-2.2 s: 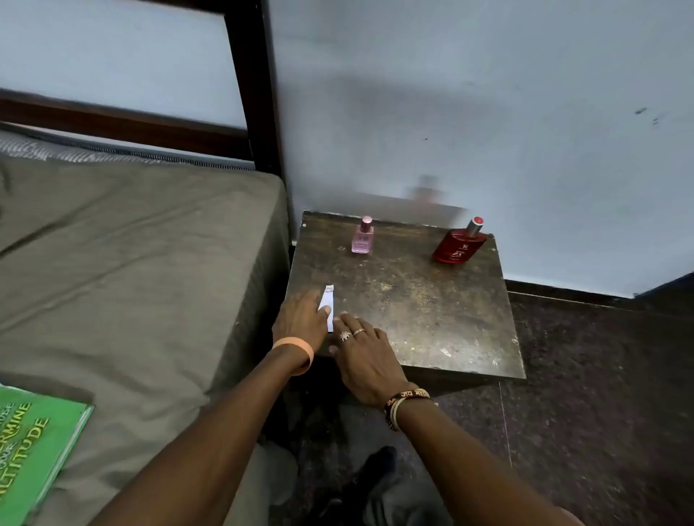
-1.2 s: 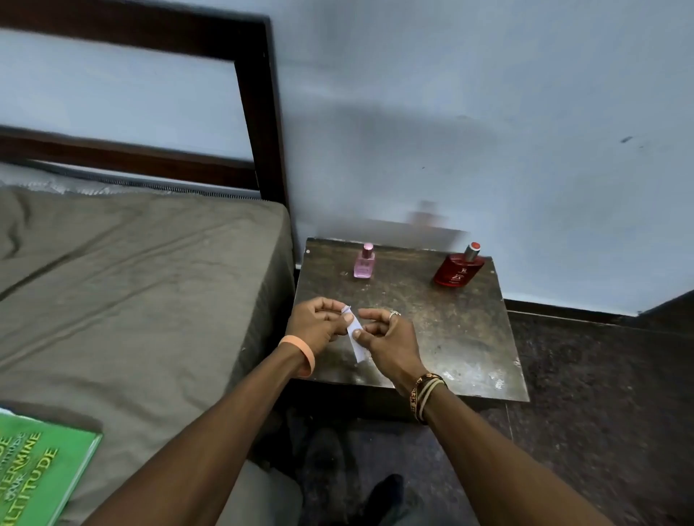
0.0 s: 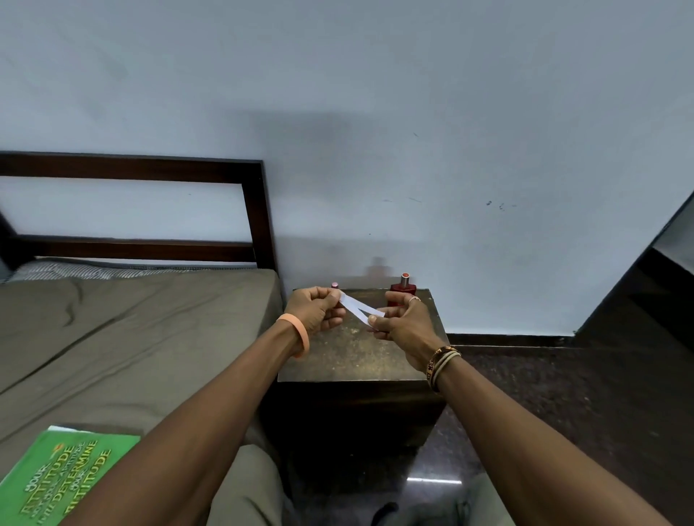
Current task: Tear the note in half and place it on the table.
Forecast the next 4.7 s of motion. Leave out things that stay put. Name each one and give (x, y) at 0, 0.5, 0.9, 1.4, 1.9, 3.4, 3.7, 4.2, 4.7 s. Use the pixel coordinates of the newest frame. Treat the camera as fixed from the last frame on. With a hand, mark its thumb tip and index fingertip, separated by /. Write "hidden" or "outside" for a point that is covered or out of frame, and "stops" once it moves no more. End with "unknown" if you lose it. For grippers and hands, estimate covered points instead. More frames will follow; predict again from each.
white paper strip: (357, 312) (351, 311) (366, 329) (361, 336) (337, 323) (331, 322) (342, 317) (377, 322) (387, 329)
white paper strip with folded tip: (362, 306) (357, 305) (352, 310) hidden hidden (303, 367) (305, 361) (308, 351) (308, 351)
left hand: (339, 293)/(341, 297) (333, 292)/(335, 296) (344, 301)/(348, 303) (344, 312)/(346, 310) (334, 317)/(335, 318) (305, 338)/(306, 333) (329, 326)/(328, 329) (382, 329)/(379, 328) (386, 339)/(384, 338)
right hand: (369, 322)/(385, 299) (358, 322)/(375, 300) (349, 316)/(353, 315) (345, 320)/(347, 319) (335, 322)/(337, 324) (338, 342)/(342, 334) (347, 338)/(352, 329) (380, 348)/(388, 342) (387, 356)/(395, 349)

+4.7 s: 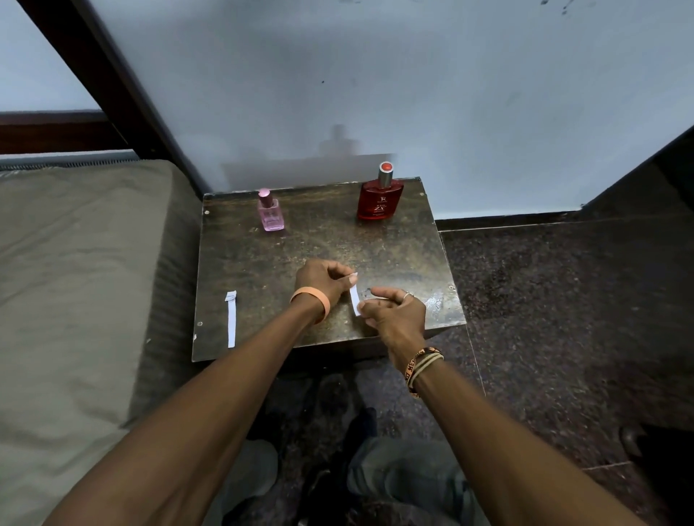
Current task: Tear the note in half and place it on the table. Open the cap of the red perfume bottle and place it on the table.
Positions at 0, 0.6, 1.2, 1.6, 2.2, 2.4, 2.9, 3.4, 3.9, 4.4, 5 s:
white paper strip: (355, 298) (349, 294) (358, 284) stops
red perfume bottle: (380, 200) (380, 200) (380, 200) (380, 199) (420, 251) (422, 276) (419, 280) (426, 286) stops
silver perfume cap with red top: (385, 174) (385, 174) (385, 174) (386, 175) (434, 230) (438, 255) (434, 264) stops
left hand: (357, 278)/(353, 277) (351, 281)/(347, 279) (342, 220)/(333, 204) (361, 214)/(365, 185) (400, 257)/(407, 224) (403, 278)/(415, 247) (407, 287)/(409, 252) (430, 271)/(441, 251) (430, 275)/(442, 249) (431, 275)/(439, 253) (430, 278)/(441, 246)
right hand: (359, 309)/(371, 295) (349, 304)/(358, 302) (385, 227)/(416, 201) (375, 210)/(380, 181) (421, 256)/(427, 241) (425, 281)/(429, 263) (416, 289)/(422, 273) (425, 290)/(428, 288) stops

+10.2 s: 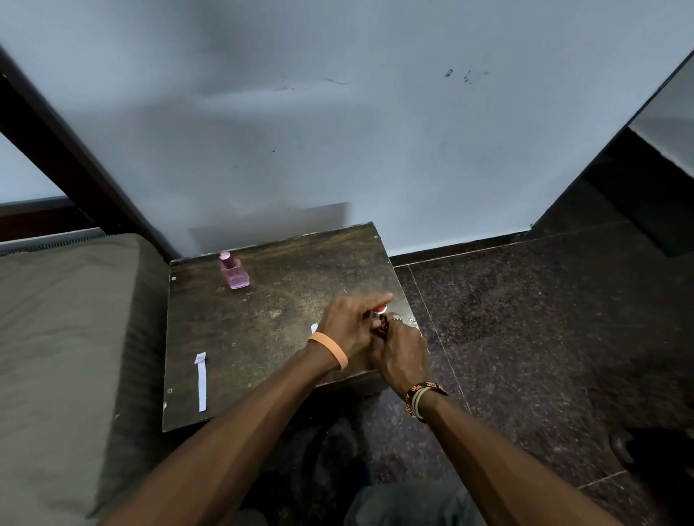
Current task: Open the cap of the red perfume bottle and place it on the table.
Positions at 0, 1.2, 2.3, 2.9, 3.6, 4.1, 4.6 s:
left hand: (376, 322)/(388, 290) (376, 320)/(386, 301) (381, 327)/(381, 293) (371, 318)/(383, 297) (372, 326)/(384, 291) (369, 321)/(380, 299) (378, 324)/(373, 295)

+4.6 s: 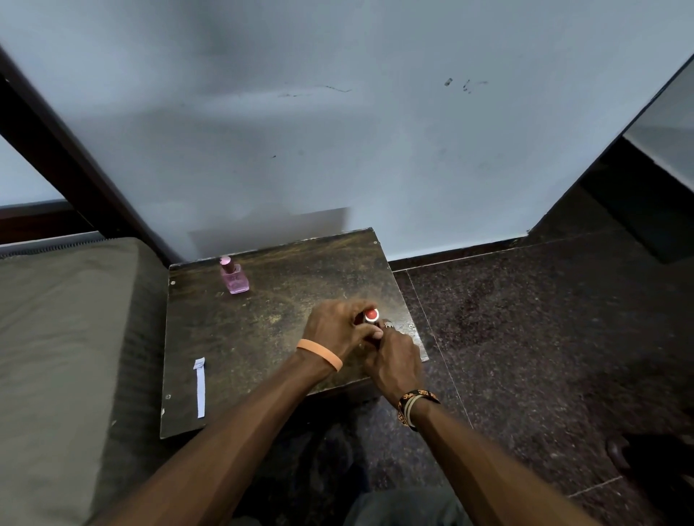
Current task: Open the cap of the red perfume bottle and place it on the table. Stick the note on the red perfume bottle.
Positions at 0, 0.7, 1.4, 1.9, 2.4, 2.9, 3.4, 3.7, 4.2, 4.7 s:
red perfume bottle: (373, 339) (373, 340) (372, 338) (374, 333) (349, 332) stops
silver perfume cap with red top: (371, 317) (372, 316) (373, 314) (373, 310) (304, 306) (188, 315) (190, 337) stops
left hand: (378, 330)/(373, 300) (374, 325)/(374, 301) (374, 323)/(373, 300) (375, 320)/(376, 296) (310, 319)/(306, 288) (201, 330)/(196, 306) (202, 349)/(197, 329) (188, 348)/(174, 314) (297, 331)/(299, 329) (315, 334)/(314, 335)
right hand: (373, 345)/(374, 340) (369, 341)/(373, 338) (365, 341)/(367, 337) (358, 346)/(371, 325) (306, 336)/(298, 297) (196, 329)/(186, 313) (201, 355)/(186, 343) (221, 339)/(219, 314) (315, 340)/(315, 337) (321, 346)/(323, 349)

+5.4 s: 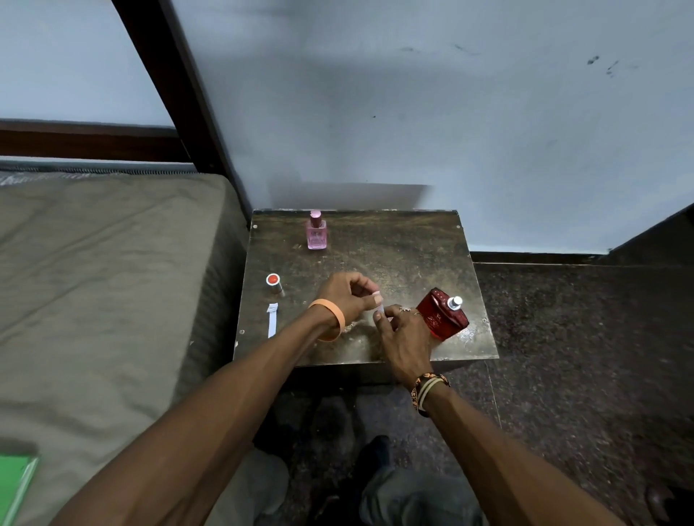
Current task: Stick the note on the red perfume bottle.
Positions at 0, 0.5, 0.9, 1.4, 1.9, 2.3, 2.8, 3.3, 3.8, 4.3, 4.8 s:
white paper strip: (380, 307) (391, 303) (392, 300) (386, 305) (392, 315) (415, 311) (491, 356) outside hidden hidden hidden
red perfume bottle: (441, 314) (441, 314) (441, 314) (441, 314) (442, 313) (452, 299) (594, 354) hidden hidden hidden hidden
left hand: (381, 300)/(377, 293) (398, 289)/(394, 282) (394, 288)/(394, 285) (388, 279)/(391, 282) (396, 287)/(396, 290) (415, 279)/(414, 282) (473, 282)/(481, 287) (654, 179)/(672, 192) unknown
right hand: (377, 310)/(377, 323) (388, 309)/(387, 326) (390, 308)/(391, 332) (431, 287)/(425, 278) (435, 327)/(450, 305) (441, 303)/(456, 283) (522, 329)/(581, 255) unknown

